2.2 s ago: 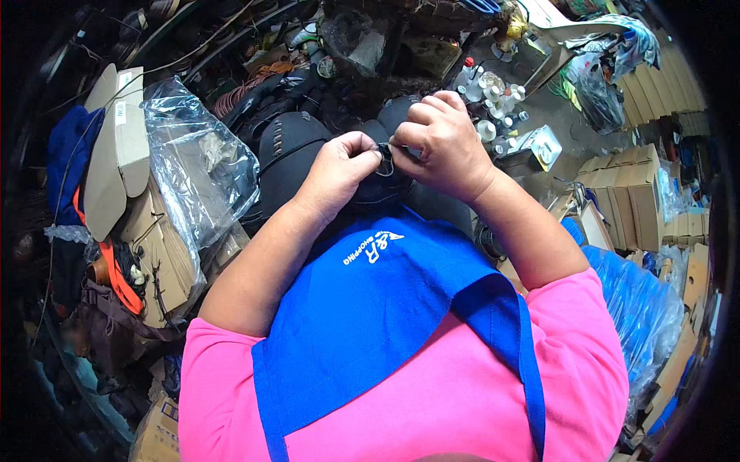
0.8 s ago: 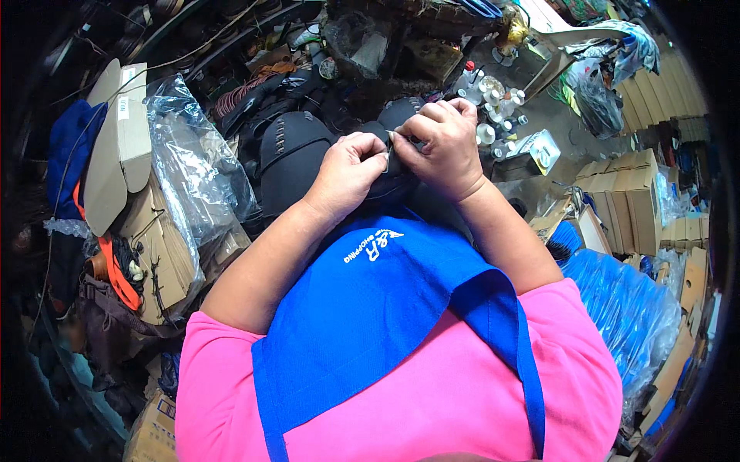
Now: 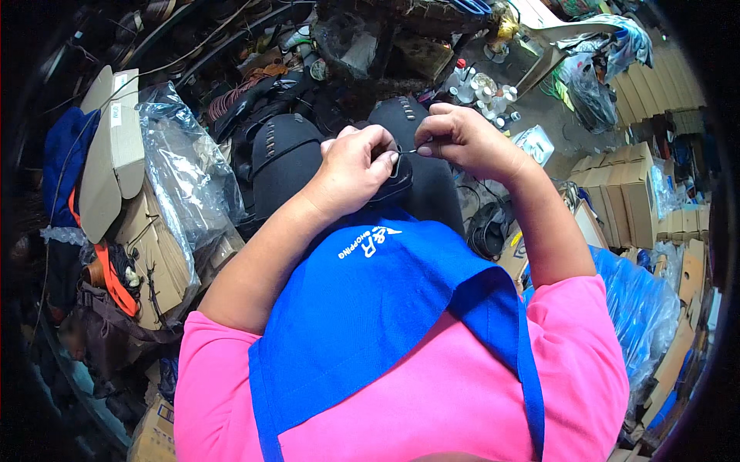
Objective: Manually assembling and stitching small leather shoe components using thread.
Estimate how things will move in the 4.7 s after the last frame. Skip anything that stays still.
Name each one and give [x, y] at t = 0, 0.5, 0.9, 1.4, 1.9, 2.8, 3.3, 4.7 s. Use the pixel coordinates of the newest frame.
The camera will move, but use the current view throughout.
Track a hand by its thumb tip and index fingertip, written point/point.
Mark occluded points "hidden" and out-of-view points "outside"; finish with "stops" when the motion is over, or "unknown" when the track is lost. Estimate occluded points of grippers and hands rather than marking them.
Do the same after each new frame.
small black leather shoe upper: [393, 182] [375, 173] [375, 173] [364, 174] [360, 172] [346, 186] [346, 186] [372, 187]
sewing needle with thread: [408, 151] [396, 125] [349, 104] [316, 129] [340, 144] [366, 92] hidden hidden
left hand: [388, 153]/[384, 150] [370, 139]/[373, 131] [352, 129]/[344, 100] [334, 141]/[332, 126] [331, 153]/[323, 151] [355, 107]/[356, 89] [169, 191]/[165, 183] [350, 173]/[355, 165]
right hand: [424, 154]/[424, 143] [427, 114]/[415, 113] [364, 144]/[362, 137] [360, 152]/[362, 155] [364, 157]/[368, 153] [380, 88]/[341, 55] [357, 103]/[341, 52] [397, 174]/[384, 143]

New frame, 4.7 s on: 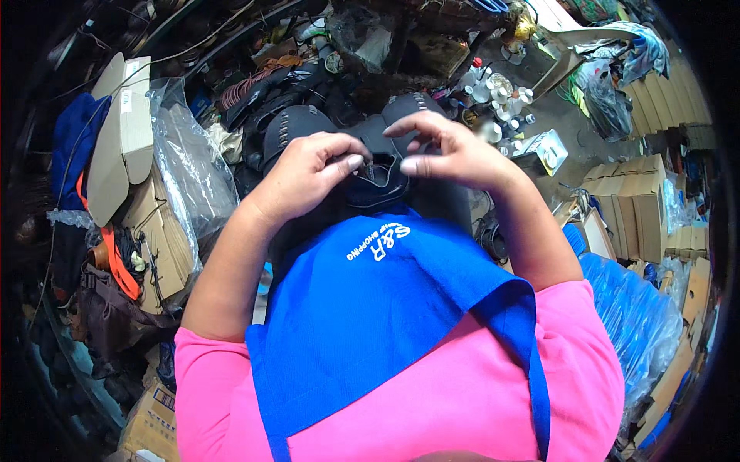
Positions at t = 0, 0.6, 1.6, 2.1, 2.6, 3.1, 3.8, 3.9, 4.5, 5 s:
small black leather shoe upper: [377, 182] [378, 186] [369, 188] [373, 191] [370, 193] [372, 196] [375, 191] [370, 193] [369, 152] [357, 156]
left hand: [357, 167]/[362, 159] [351, 181]/[350, 165] [369, 128]/[365, 126] [352, 194]/[359, 175] [350, 192]/[352, 184] [364, 175]/[365, 161] [353, 198]/[351, 175] [356, 196]/[354, 172] [323, 129]/[330, 140] [334, 119]/[358, 127]
right hand: [405, 171]/[393, 138] [400, 180]/[398, 135] [374, 184]/[373, 170] [395, 190]/[396, 175] [388, 181]/[395, 171] [388, 180]/[384, 171] [386, 164]/[386, 145] [384, 199]/[365, 150] [390, 140]/[388, 139] [385, 159]/[381, 158]

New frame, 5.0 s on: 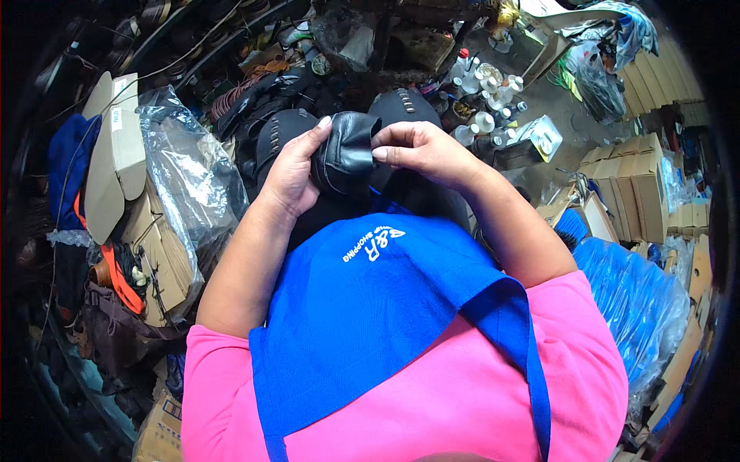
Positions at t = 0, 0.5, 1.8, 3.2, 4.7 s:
small black leather shoe upper: [345, 155] [347, 157] [353, 166] [325, 184] [320, 189]
left hand: [322, 120]/[347, 126] [333, 133]/[351, 138] [329, 152]/[351, 150] [301, 173]/[303, 157] [294, 170]/[292, 163]
right hand: [375, 156]/[372, 155] [380, 161]/[383, 153] [373, 165]/[364, 154] [329, 154]/[328, 158] [310, 162]/[309, 164]

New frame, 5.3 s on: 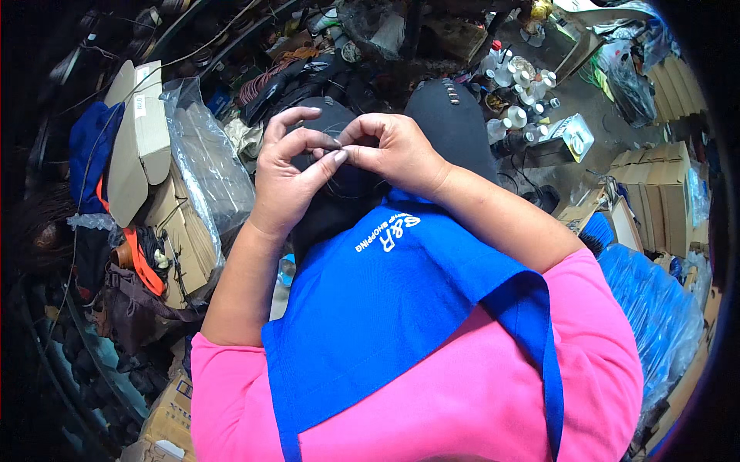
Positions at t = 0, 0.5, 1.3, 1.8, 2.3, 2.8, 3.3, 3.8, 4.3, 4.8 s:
small black leather shoe upper: [353, 179] [358, 177] [358, 179] [355, 178] [353, 180] [348, 181] [357, 184] [360, 188] [376, 154] [386, 159]
left hand: [332, 151]/[330, 140] [343, 155]/[346, 142] [344, 155]/[345, 144] [353, 154]/[348, 152] [354, 155]/[352, 155] [336, 150]/[333, 137] [350, 154]/[341, 158] [346, 158]/[336, 156] [341, 109]/[341, 121] [383, 114]/[371, 108]
right hand: [342, 153]/[342, 148] [360, 153]/[362, 147] [365, 158]/[374, 145] [371, 158]/[373, 150] [360, 170]/[369, 161] [373, 185]/[362, 178] [366, 172]/[366, 179] [355, 175]/[360, 177] [376, 111]/[362, 118] [391, 129]/[385, 129]

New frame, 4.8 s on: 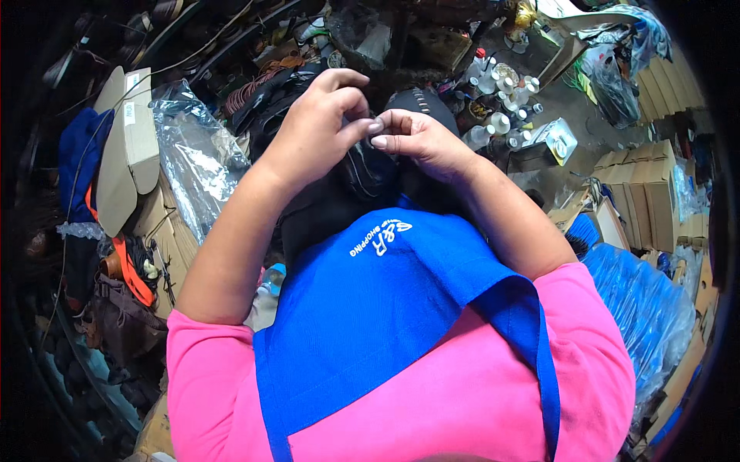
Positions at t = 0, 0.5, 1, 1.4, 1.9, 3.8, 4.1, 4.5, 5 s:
left hand: [368, 123]/[356, 117] [372, 120]/[377, 115] [367, 138]/[371, 128] [374, 135]/[376, 120] [373, 130]/[373, 118] [378, 137]/[370, 138] stops
right hand: [376, 138]/[370, 137] [386, 131]/[376, 126] [386, 134]/[386, 129] [389, 136]/[389, 127] [379, 140]/[385, 124] [389, 141]/[394, 135] [397, 138]/[398, 132] [387, 145]/[390, 141] [388, 141]/[393, 139]

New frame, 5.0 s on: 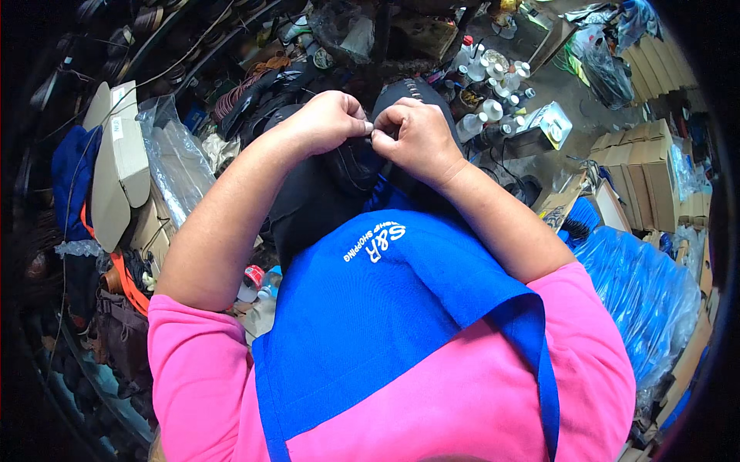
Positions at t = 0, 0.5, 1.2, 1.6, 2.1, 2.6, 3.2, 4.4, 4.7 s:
left hand: [367, 130]/[357, 133] [368, 132]/[360, 134] [367, 137]/[363, 135] [366, 134]/[369, 126] [364, 131]/[367, 124] [367, 132]/[370, 125] [329, 141]/[335, 134] [340, 154]/[350, 149] [335, 131]/[343, 107]
right hand: [378, 136]/[382, 134] [387, 133]/[387, 128] [380, 138]/[384, 133] [389, 135]/[392, 136] [400, 146]/[400, 141] [392, 148]/[389, 134] [377, 162]/[376, 160] [387, 162]/[381, 155] [449, 92]/[438, 80]

